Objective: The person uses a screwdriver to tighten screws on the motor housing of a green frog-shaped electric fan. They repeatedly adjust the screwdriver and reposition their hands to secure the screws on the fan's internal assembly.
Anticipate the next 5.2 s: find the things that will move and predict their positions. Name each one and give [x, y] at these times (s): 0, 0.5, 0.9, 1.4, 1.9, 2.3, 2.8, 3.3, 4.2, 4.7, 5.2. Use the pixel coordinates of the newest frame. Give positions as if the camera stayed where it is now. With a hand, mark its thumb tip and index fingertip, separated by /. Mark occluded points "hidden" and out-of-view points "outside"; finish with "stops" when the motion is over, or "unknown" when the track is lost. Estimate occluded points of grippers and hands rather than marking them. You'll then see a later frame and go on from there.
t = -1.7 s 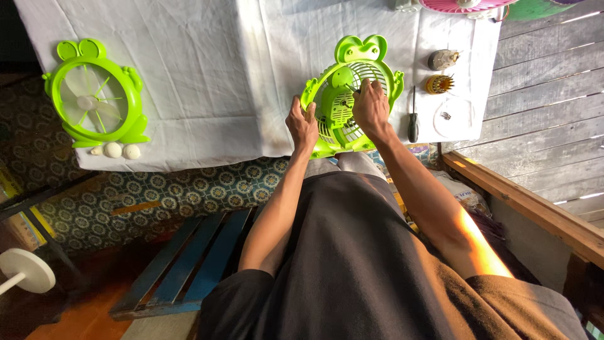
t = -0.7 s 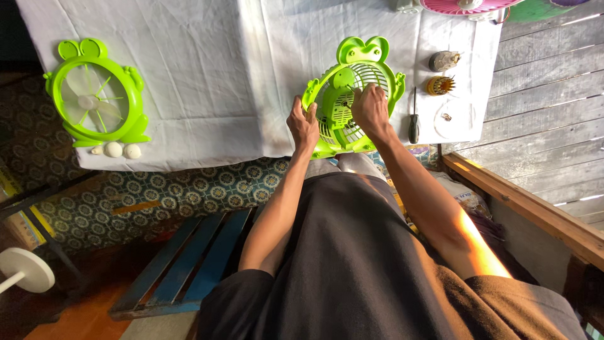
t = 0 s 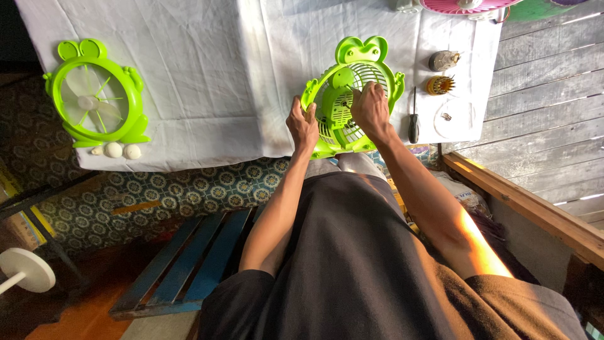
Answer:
right hand: [356, 90]/[366, 95] [356, 95]/[364, 93] [356, 87]/[365, 95] [355, 96]/[365, 93] [360, 93]/[362, 107] [356, 95]/[367, 92] [357, 90]/[365, 95] [354, 93]/[367, 92] [358, 92]/[365, 100] [355, 94]/[368, 92] [357, 96]/[365, 92]

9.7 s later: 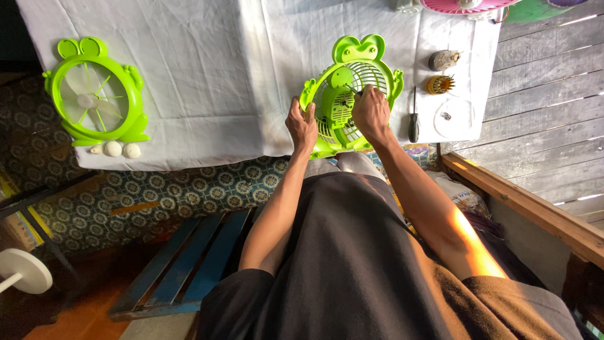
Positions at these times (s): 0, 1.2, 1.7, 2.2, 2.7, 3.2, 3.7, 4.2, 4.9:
green frog fan rear housing with motor: [351, 98] [352, 99] [351, 100] [347, 97] [347, 97] [345, 97] [355, 97] [215, 106] [215, 106]
small blue and black screwdriver: [358, 92] [358, 93] [359, 94] [366, 100] [368, 107] [363, 111] [365, 112] [365, 113] [365, 117]
left hand: [312, 101]/[304, 104] [313, 99]/[304, 103] [312, 101]/[304, 102] [305, 99]/[299, 97] [304, 97]/[296, 93] [303, 97]/[294, 92] [304, 99]/[291, 85] [341, 101]/[343, 93] [344, 102]/[345, 96]
right hand: [356, 96]/[365, 96] [356, 97]/[364, 92] [359, 97]/[366, 93] [365, 102]/[368, 99] [365, 109]/[367, 107] [364, 114]/[363, 113] stops

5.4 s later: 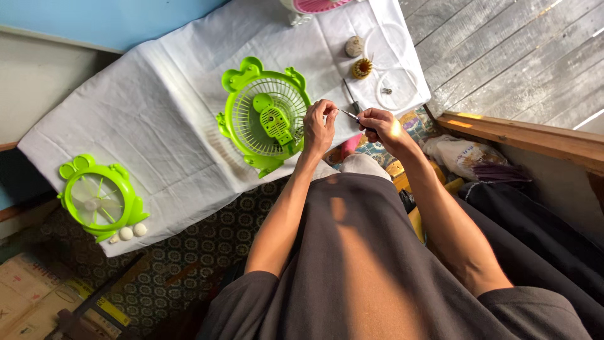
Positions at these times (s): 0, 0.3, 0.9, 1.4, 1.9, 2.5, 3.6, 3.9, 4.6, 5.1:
green frog fan rear housing with motor: [267, 116] [267, 116] [267, 116] [267, 116] [267, 116] [267, 116] [267, 116] [267, 116] [267, 116] [301, 69]
left hand: [336, 110]/[334, 109] [334, 108]/[331, 107] [335, 103]/[331, 101] [331, 99]/[328, 99] [331, 101]/[329, 99] [338, 105]/[337, 100] [336, 106]/[333, 102] [329, 106]/[328, 101] [316, 112]/[313, 106] [304, 114]/[297, 103]
right hand: [362, 119]/[360, 122] [362, 119]/[361, 119] [363, 119]/[360, 120] [358, 118]/[356, 118] [355, 117]/[353, 117] [363, 116]/[361, 116] [357, 116]/[354, 114] [352, 118]/[350, 115] [359, 115]/[356, 110] [359, 117]/[356, 112]

